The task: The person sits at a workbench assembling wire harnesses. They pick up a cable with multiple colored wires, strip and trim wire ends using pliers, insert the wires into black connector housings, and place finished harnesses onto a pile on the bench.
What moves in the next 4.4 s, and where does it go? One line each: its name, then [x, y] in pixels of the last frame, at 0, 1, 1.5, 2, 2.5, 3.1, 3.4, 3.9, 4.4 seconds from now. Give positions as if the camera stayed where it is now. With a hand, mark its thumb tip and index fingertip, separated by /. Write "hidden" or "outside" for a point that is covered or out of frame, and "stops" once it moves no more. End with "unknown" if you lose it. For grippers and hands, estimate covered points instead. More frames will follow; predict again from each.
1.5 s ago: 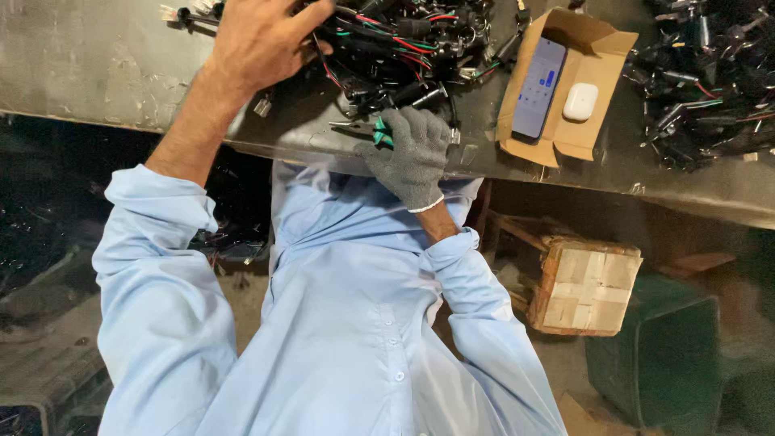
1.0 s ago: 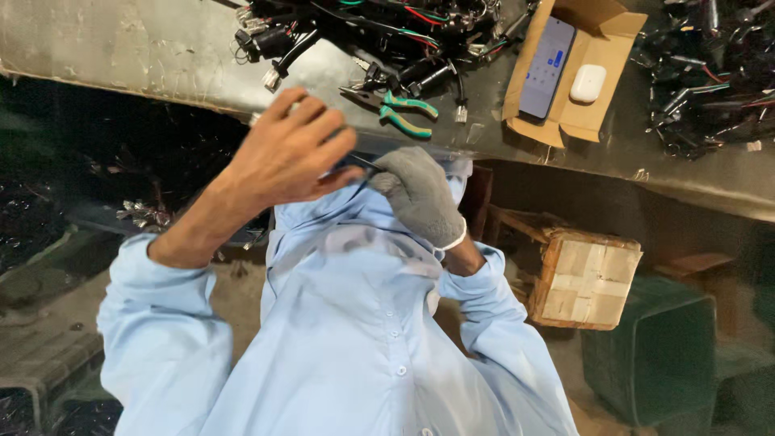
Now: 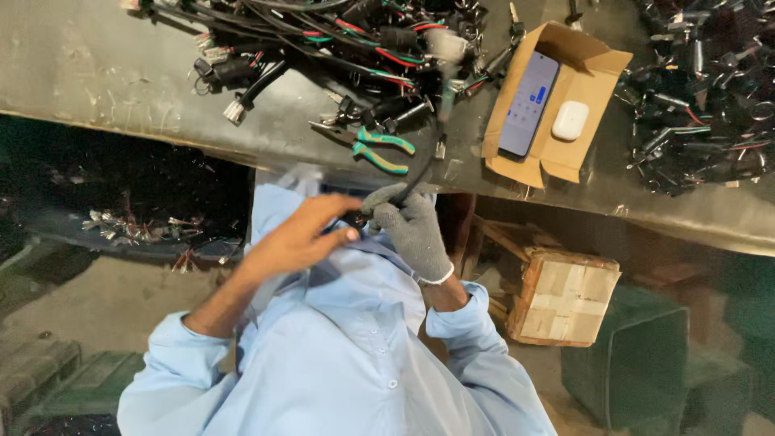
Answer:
green-handled needle-nose pliers: [363, 143] [363, 143] [363, 143] [388, 206] [356, 224] [360, 227] [357, 231] [354, 219] [366, 223]
black switch wire harness: [426, 160] [409, 188] [382, 168] [395, 176] [381, 190] [374, 180] [373, 179] [372, 175] [381, 188]
left hand: [352, 236]/[350, 199] [346, 234]/[346, 215] [324, 206]/[329, 195] [334, 235]/[331, 207] [336, 240]/[329, 215] [332, 229]/[322, 206] [336, 221]/[324, 199] [336, 214]/[322, 188] [332, 227]/[328, 207]
right hand: [376, 213]/[369, 212] [355, 225]/[363, 213] [361, 204]/[374, 177] [361, 200]/[360, 197] [341, 230]/[352, 207] [345, 238]/[356, 218] [338, 233]/[354, 221] [339, 225]/[354, 210] [345, 224]/[349, 206]

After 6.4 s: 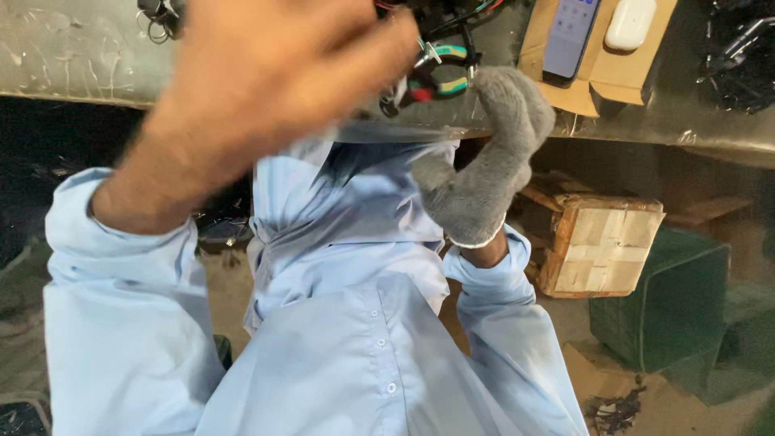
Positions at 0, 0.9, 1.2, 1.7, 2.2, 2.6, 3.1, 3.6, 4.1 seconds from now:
green-handled needle-nose pliers: [429, 70] [429, 70] [429, 70] [429, 70] [429, 70] [429, 70] [429, 70] [423, 153] [410, 172]
black switch wire harness: [400, 73] [341, 191] [341, 190] [391, 130] [421, 160] [416, 149] [393, 126] [376, 105] [394, 134]
left hand: [383, 96]/[394, 84] [316, 168]/[287, 159] [332, 166]/[306, 153] [361, 209]/[352, 172] [351, 202]/[352, 184] [353, 202]/[353, 180] [354, 187]/[348, 163] [344, 183]/[323, 137] [345, 196]/[333, 168]
right hand: [408, 148]/[468, 103] [356, 202]/[352, 174] [343, 196]/[345, 162] [379, 166]/[366, 161] [353, 197]/[361, 173] [360, 194]/[367, 178] [379, 165]/[382, 142] [372, 141]/[408, 117] [369, 164]/[365, 161]

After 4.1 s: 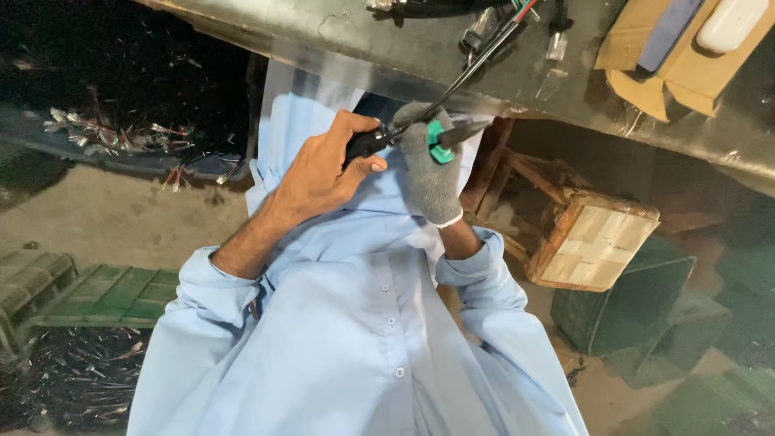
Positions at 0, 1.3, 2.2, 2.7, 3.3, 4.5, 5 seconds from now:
green-handled needle-nose pliers: [441, 140] [395, 152] [399, 151] [391, 138] [398, 140] [482, 23] [483, 27]
black switch wire harness: [446, 97] [410, 76] [419, 72] [408, 74] [429, 77] hidden hidden
left hand: [380, 157]/[370, 124] [366, 140]/[351, 107] [366, 140]/[351, 104] [369, 138]/[353, 96] [380, 138]/[368, 103] unknown
right hand: [408, 125]/[403, 121] [375, 160]/[388, 142] [376, 158]/[393, 143] [375, 147]/[389, 126] [378, 151]/[392, 130] [450, 24]/outside [461, 104]/[465, 84]

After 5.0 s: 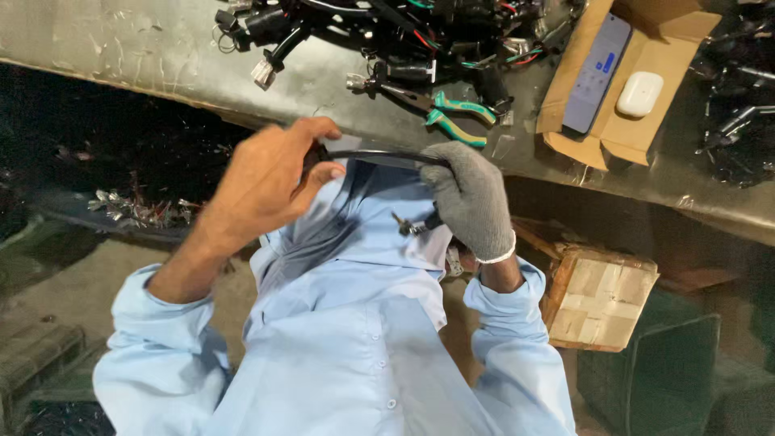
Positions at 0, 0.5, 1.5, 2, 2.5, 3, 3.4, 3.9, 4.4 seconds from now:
green-handled needle-nose pliers: [438, 109] [438, 109] [438, 109] [438, 109] [434, 106] [434, 199] [381, 202] [381, 213] [373, 210]
black switch wire harness: [406, 156] [373, 199] [442, 170] [438, 164] [408, 149] [404, 152] [409, 171] [395, 157] [392, 151]
left hand: [344, 168]/[333, 137] [348, 179]/[335, 164] [368, 211]/[376, 192] [378, 206]/[383, 190] [356, 186]/[359, 169] [361, 210]/[348, 175] [359, 224]/[351, 198] [357, 211]/[341, 183] [356, 202]/[340, 169]
right hand: [424, 167]/[425, 152] [381, 209]/[376, 186] [377, 211]/[385, 191] [391, 204]/[392, 189] [428, 162]/[432, 129] [406, 186]/[425, 178] [377, 208]/[377, 186] [370, 224]/[381, 208] [361, 217]/[375, 197]

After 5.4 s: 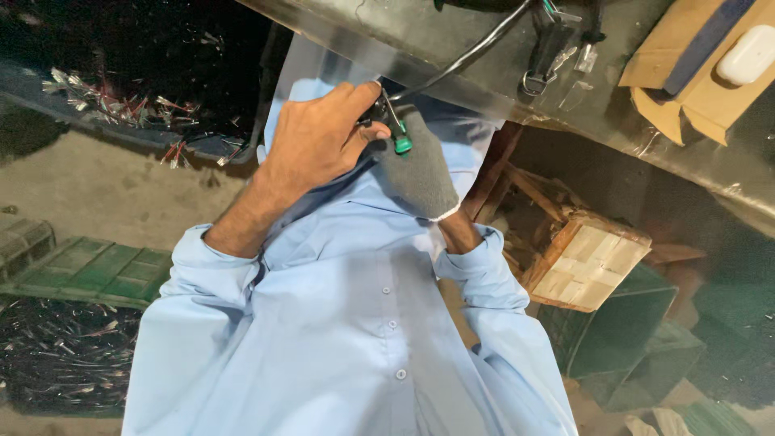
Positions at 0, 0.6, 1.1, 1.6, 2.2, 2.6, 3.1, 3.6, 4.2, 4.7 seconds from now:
green-handled needle-nose pliers: [398, 133] [409, 149] [516, 35] [521, 36] [521, 36] [521, 36] [521, 36] [521, 36] [521, 36] [486, 123]
black switch wire harness: [448, 70] [405, 87] hidden hidden hidden hidden hidden hidden hidden hidden
black switch wire harness: hidden hidden hidden [617, 17] [432, 139] [418, 129] [474, 115] [485, 126] [477, 104] [471, 74]
left hand: [390, 132]/[379, 93] [351, 140]/[320, 109] [269, 14]/outside [542, 22]/[580, 31] [384, 103]/[352, 82] [366, 84]/[340, 57] [395, 147]/[393, 120] [396, 147]/[404, 129] [408, 145]/[413, 123] [409, 133]/[396, 78]
right hand: [379, 140]/[389, 119] [392, 155]/[402, 123] [483, 48]/[529, 14] [567, 115]/[612, 80] [432, 152]/[427, 140] [416, 147]/[416, 125] [426, 139]/[418, 126] [400, 149]/[416, 132] [419, 133]/[425, 123] [473, 102]/[502, 86]

